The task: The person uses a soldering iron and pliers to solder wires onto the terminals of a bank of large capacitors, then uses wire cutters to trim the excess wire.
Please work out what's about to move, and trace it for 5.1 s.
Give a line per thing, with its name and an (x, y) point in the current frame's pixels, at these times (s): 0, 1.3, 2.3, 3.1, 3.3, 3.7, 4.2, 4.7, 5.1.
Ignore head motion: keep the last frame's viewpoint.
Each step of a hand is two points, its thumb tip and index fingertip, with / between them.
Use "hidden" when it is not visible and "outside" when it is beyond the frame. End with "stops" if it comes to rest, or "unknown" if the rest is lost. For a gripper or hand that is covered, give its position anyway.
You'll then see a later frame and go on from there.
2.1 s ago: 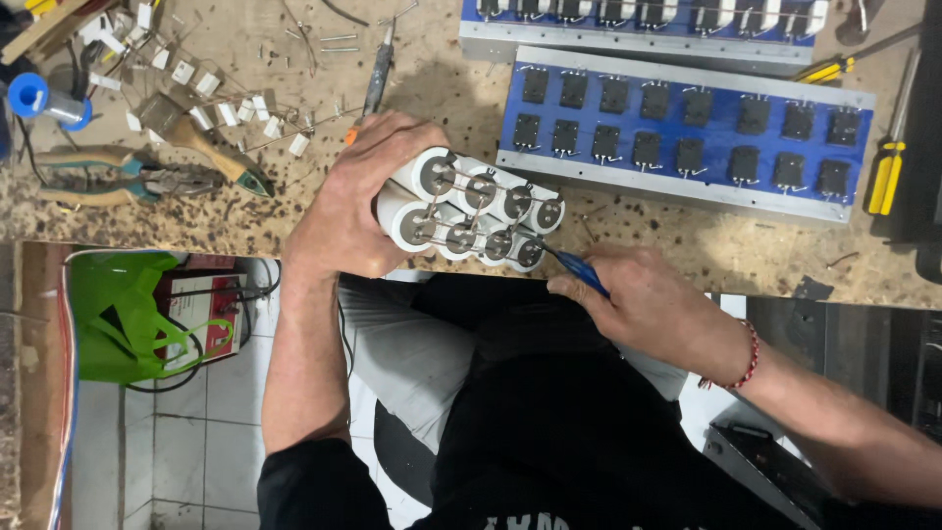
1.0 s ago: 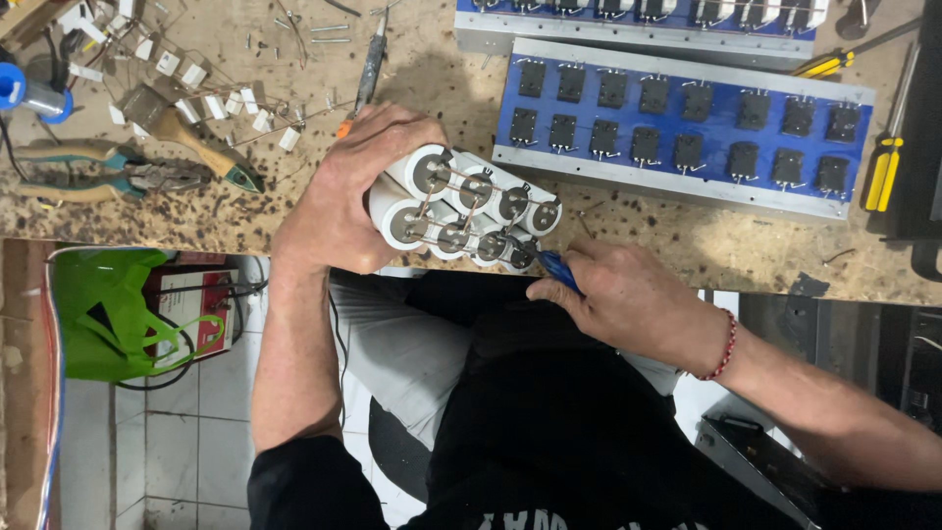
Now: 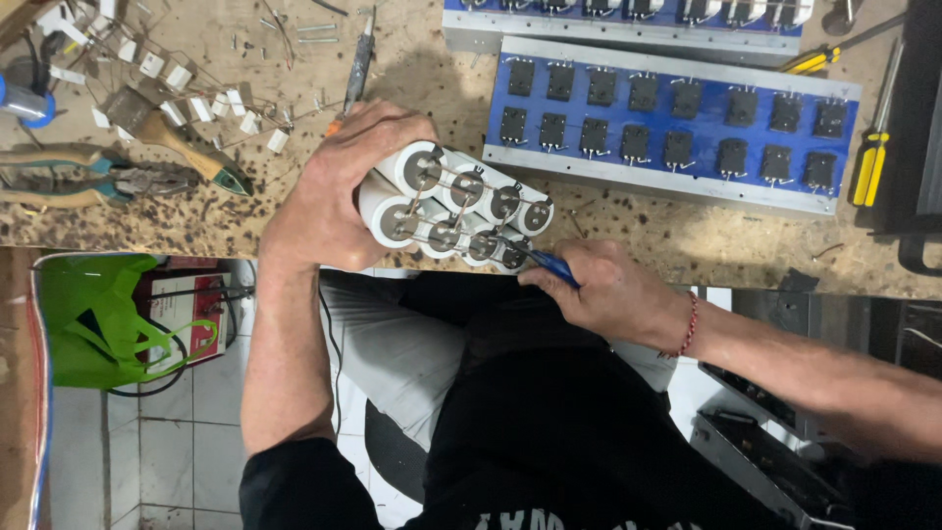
bank of white capacitors: (455, 208) (461, 214) (472, 214) (454, 226) (442, 242) (446, 254) (449, 258) (461, 268) (463, 265)
blue-handled wire cutters: (546, 262) (573, 249) (580, 252) (624, 265) (580, 289) (543, 287) (547, 291) (549, 295) (564, 280)
left hand: (431, 230)/(443, 141) (436, 233)/(449, 150) (416, 235)/(464, 144) (415, 232)/(419, 172) (406, 257)/(387, 204) (417, 279)/(386, 244) (416, 280)/(395, 250) (429, 298)/(411, 270) (426, 290)/(408, 261)
right hand: (522, 276)/(564, 283) (552, 265)/(609, 298) (554, 271)/(609, 295) (615, 304)/(591, 302) (584, 297)/(564, 330) (552, 281)/(530, 330) (562, 279)/(539, 336) (568, 266)/(545, 325) (554, 276)/(548, 328)

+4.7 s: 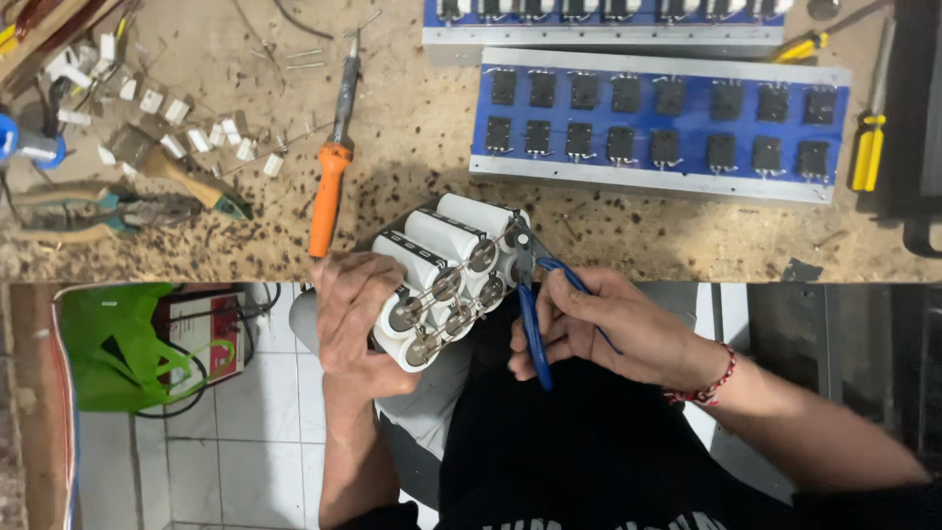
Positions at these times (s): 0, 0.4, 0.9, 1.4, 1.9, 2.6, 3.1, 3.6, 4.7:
bank of white capacitors: (450, 277) (452, 274) (455, 271) (470, 276) (456, 267) (465, 261) (472, 258) (465, 256) (443, 255)
blue-handled wire cutters: (540, 299) (556, 283) (567, 268) (557, 311) (558, 315) (567, 309) (574, 305) (565, 284) (574, 284)
left hand: (421, 308)/(402, 283) (418, 301)/(398, 274) (424, 296)/(398, 266) (450, 321)/(432, 293) (459, 333)/(468, 331) (464, 319)/(470, 316) (486, 321)/(486, 329) (484, 309)/(490, 315) (469, 313)/(441, 303)
right hand: (557, 269)/(539, 329) (546, 279)/(544, 331) (549, 284)/(564, 317) (558, 311)/(555, 369) (548, 320)/(550, 357) (552, 324)/(574, 348) (553, 308)/(576, 338) (553, 297)/(581, 327) (553, 303)/(587, 337)

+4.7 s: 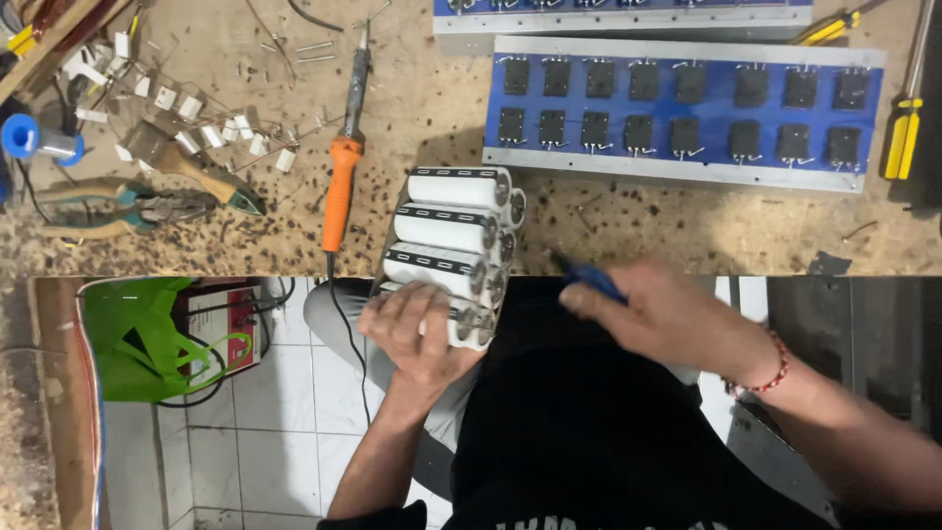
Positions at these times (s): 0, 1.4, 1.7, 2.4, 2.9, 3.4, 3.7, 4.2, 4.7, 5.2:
blue-handled wire cutters: (586, 278) (534, 268) (542, 292) (539, 306) (537, 310) (536, 314) (530, 308) (520, 238) (553, 312) (514, 330)
left hand: (480, 309)/(451, 299) (478, 318)/(442, 300) (469, 316)/(428, 294) (476, 320)/(440, 306) (474, 320)/(450, 308) (457, 326)/(455, 322) (450, 323)/(445, 308) (417, 284)/(422, 256) (433, 301)/(398, 292) (448, 301)/(411, 292)
right hand: (564, 298)/(600, 332) (509, 278)/(535, 332) (519, 288)/(539, 336) (512, 304)/(529, 349) (512, 321)/(547, 350) (509, 341)/(541, 325) (508, 332)/(535, 330) (491, 244)/(533, 299) (525, 314)/(541, 356) (497, 340)/(516, 384)

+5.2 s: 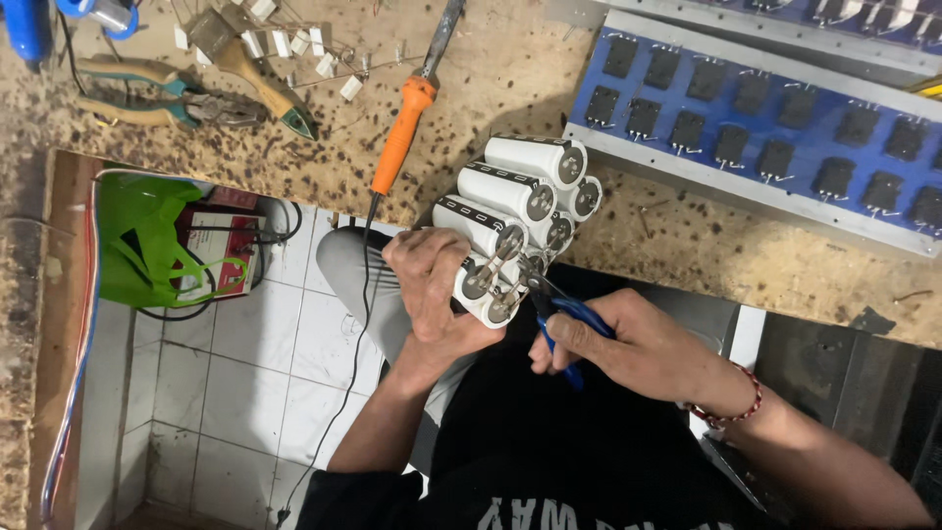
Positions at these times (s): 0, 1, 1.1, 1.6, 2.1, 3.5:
bank of white capacitors: (517, 224) (494, 221) (495, 222) (506, 227) stops
blue-handled wire cutters: (561, 314) (602, 289) (600, 287) (605, 275) (603, 269) (597, 282)
left hand: (502, 269)/(469, 251) (504, 254)/(431, 223) (505, 253)/(433, 222) (510, 255)/(441, 230) (514, 250)/(445, 225) (532, 306)/(480, 274)
right hand: (544, 319)/(548, 367) (590, 288)/(579, 337) (587, 283)/(577, 333) (585, 275)/(581, 320) (573, 276)/(613, 293) (578, 285)/(580, 328)

